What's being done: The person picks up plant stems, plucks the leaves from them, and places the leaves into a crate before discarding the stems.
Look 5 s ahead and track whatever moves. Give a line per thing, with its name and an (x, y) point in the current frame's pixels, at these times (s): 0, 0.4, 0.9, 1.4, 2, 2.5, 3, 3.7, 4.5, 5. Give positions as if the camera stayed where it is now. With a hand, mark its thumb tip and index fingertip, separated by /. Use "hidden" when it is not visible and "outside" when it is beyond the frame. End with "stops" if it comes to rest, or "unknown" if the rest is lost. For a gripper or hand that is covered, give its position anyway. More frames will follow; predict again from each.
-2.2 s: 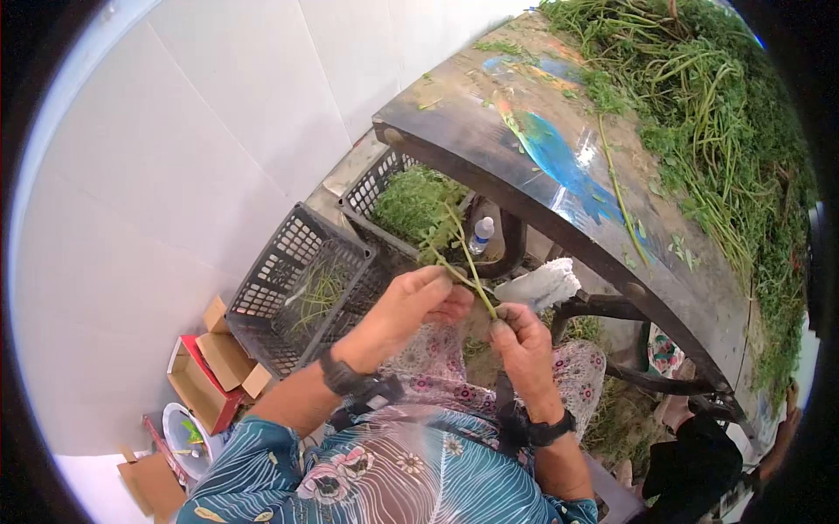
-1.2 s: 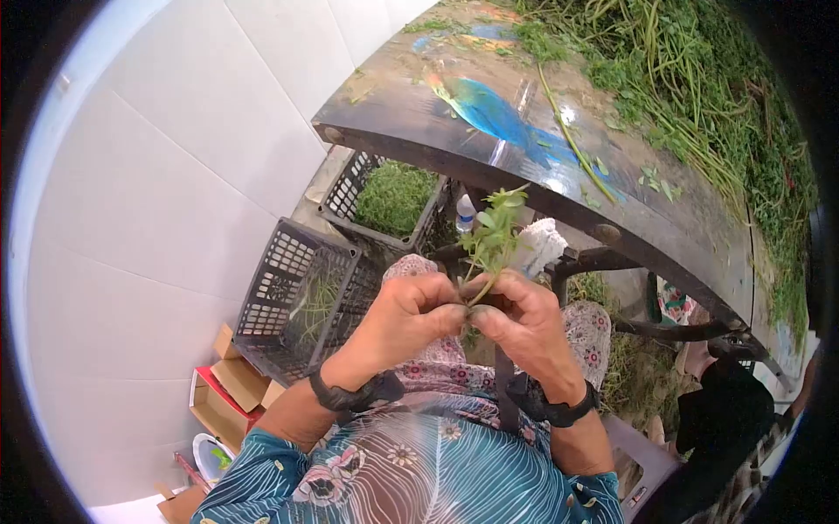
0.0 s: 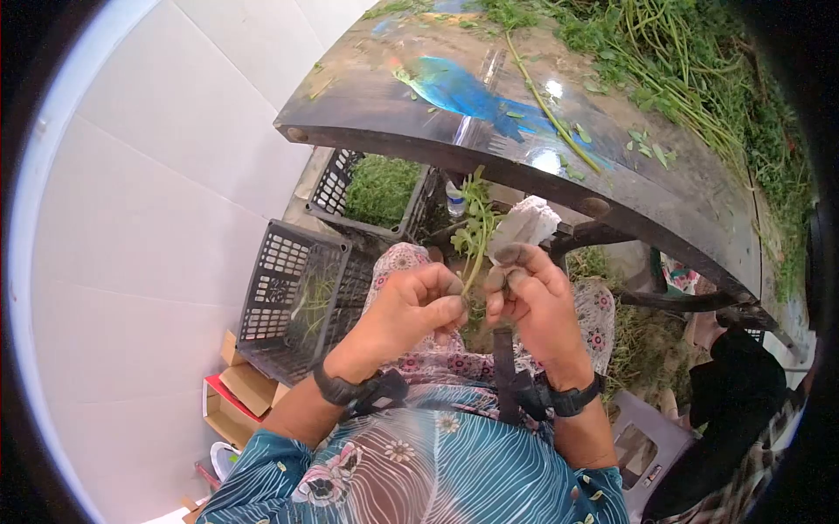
forked leafy plant stem: (475, 262) (472, 265) (481, 276) (471, 295) (470, 285) (461, 287) (477, 278) (474, 278) (471, 299) (463, 301)
handful of plucked leaves: hidden hidden hidden hidden hidden hidden hidden hidden (492, 275) (536, 244)
left hand: (460, 303)/(460, 303) (464, 306)/(466, 303) (464, 308)/(464, 299) (460, 306)/(456, 299) (462, 302)/(457, 304) (461, 303)/(454, 301) (462, 296)/(461, 300) (463, 286)/(464, 289) (460, 301)/(457, 304) (454, 289)/(455, 291)
right hand: (513, 270)/(497, 259) (491, 276)/(473, 276) (503, 269)/(489, 265) (502, 277)/(486, 272) (491, 283)/(492, 274) (484, 287)/(477, 274) (503, 282)/(488, 275) (483, 292)/(472, 282) (485, 298)/(476, 288) (521, 262)/(514, 251)

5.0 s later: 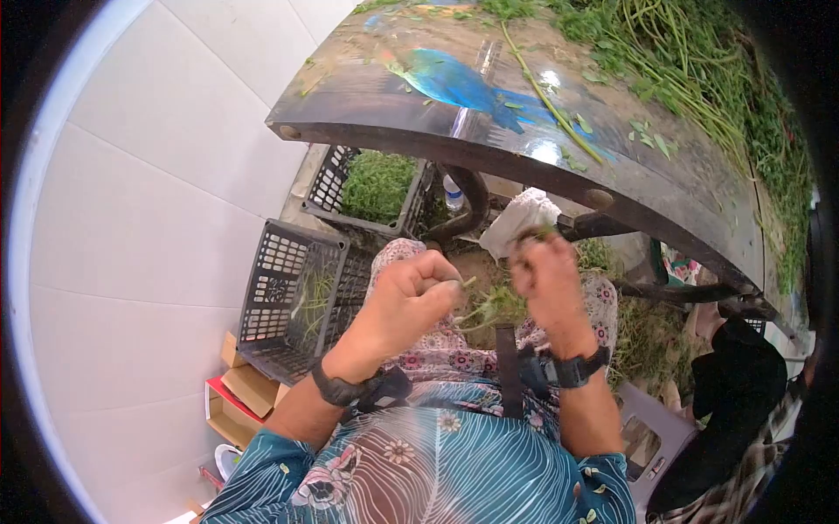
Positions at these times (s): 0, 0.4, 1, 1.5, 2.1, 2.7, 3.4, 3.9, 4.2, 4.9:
forked leafy plant stem: (464, 299) (436, 294) (462, 277) (454, 287) (464, 286) (482, 283) (488, 268) (486, 272) (475, 271) (468, 283)
handful of plucked leaves: (537, 238) (544, 343) (514, 297) (521, 301) (513, 295) (532, 281) (561, 256) (547, 276) (580, 273) (525, 284)
left hand: (455, 287)/(456, 288) (420, 253)/(429, 251) (448, 298)/(450, 289) (452, 315)/(453, 288) (452, 296)/(455, 292) (480, 293)/(475, 288) (475, 281)/(474, 267) (478, 286)/(471, 276) (462, 283)/(461, 270) (459, 292)/(453, 283)
right hand: (522, 257)/(515, 246) (527, 314)/(515, 311) (491, 279)/(487, 284) (507, 271)/(496, 271) (488, 285)/(486, 273) (498, 277)/(490, 273) (534, 251)/(517, 243) (517, 272)/(506, 259) (550, 261)/(536, 247) (531, 284)/(522, 263)

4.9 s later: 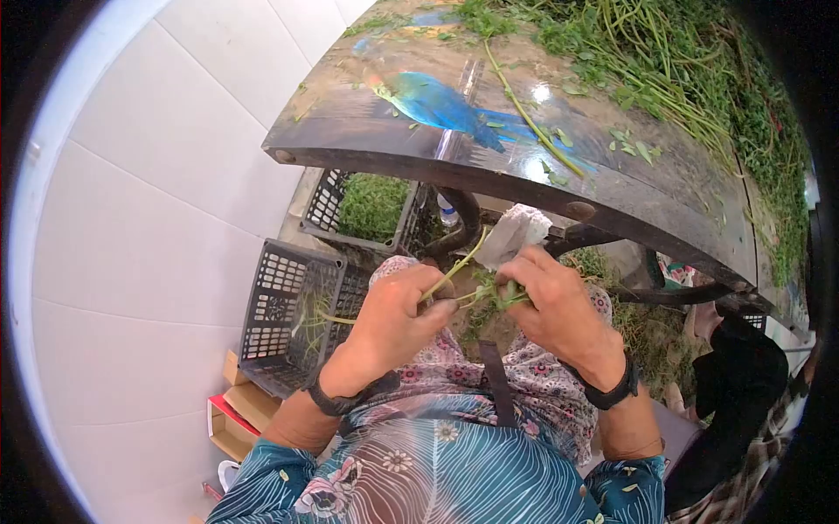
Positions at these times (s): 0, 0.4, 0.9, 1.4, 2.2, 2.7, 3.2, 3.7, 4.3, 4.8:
forked leafy plant stem: (456, 297) (457, 297) (445, 290) (451, 298) (456, 286) (455, 291) (358, 271) (348, 275) (395, 297) (386, 287)
handful of plucked leaves: (511, 296) (510, 294) (558, 279) (500, 290) (528, 302) (513, 293) (486, 295) (415, 222) (479, 230) (528, 237)
left hand: (449, 306)/(442, 297) (450, 308)/(443, 300) (441, 301)/(436, 297) (442, 308)/(435, 299) (448, 296)/(446, 284) (442, 294)/(437, 290) (358, 290)/(363, 287) (340, 291)/(343, 290) (385, 298)/(388, 294) (377, 302)/(381, 297)
right hand: (518, 296)/(507, 276) (511, 299)/(500, 277) (554, 264)/(543, 254) (485, 295)/(482, 272) (515, 300)/(505, 290) (491, 286)/(489, 280) (476, 275)/(478, 270) (408, 218)/(404, 208) (448, 296)/(443, 289) (524, 226)/(515, 218)

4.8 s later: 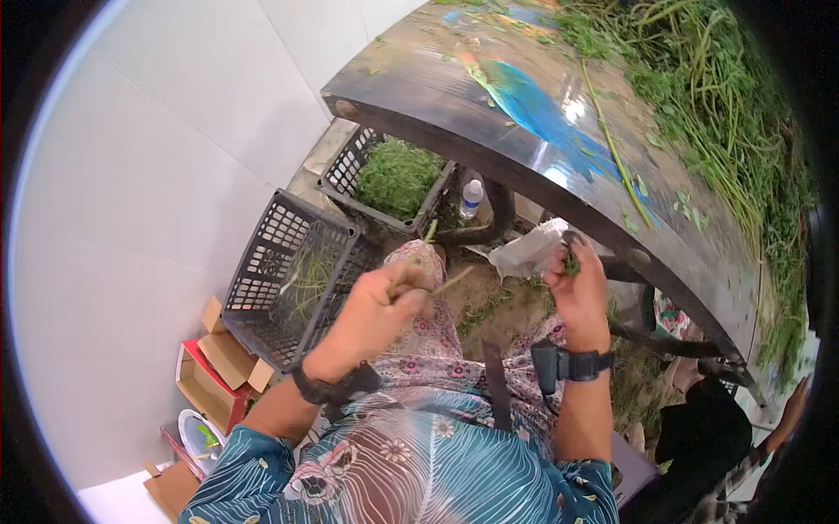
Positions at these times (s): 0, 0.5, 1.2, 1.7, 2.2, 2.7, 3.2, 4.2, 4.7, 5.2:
forked leafy plant stem: (430, 282) (274, 279) hidden hidden hidden hidden hidden hidden hidden hidden
long green stem with leafy tip: (610, 141) (610, 141) (610, 141) (604, 123) (708, 149) (586, 112) (602, 267) (544, 308) (551, 326) (547, 326)
handful of plucked leaves: (570, 262) (519, 297) hidden hidden hidden hidden hidden hidden hidden hidden
left hand: (419, 296)/(424, 291) (330, 294)/(328, 274) (433, 314)/(442, 293) (617, 258)/(627, 249) (649, 230)/(648, 226) (624, 137)/(632, 161) (611, 320)/(602, 340) (539, 341)/(535, 342) (544, 352)/(542, 346) (530, 349)/(531, 341)
right hand: (570, 250)/(563, 240) (524, 283)/(519, 278) (470, 262)/(453, 250) (656, 205)/(669, 203) (740, 232)/(731, 237) (598, 307)/(593, 281) (677, 295)/(693, 268) (629, 334)/(624, 322) (597, 338)/(604, 322) (590, 343)/(582, 335)

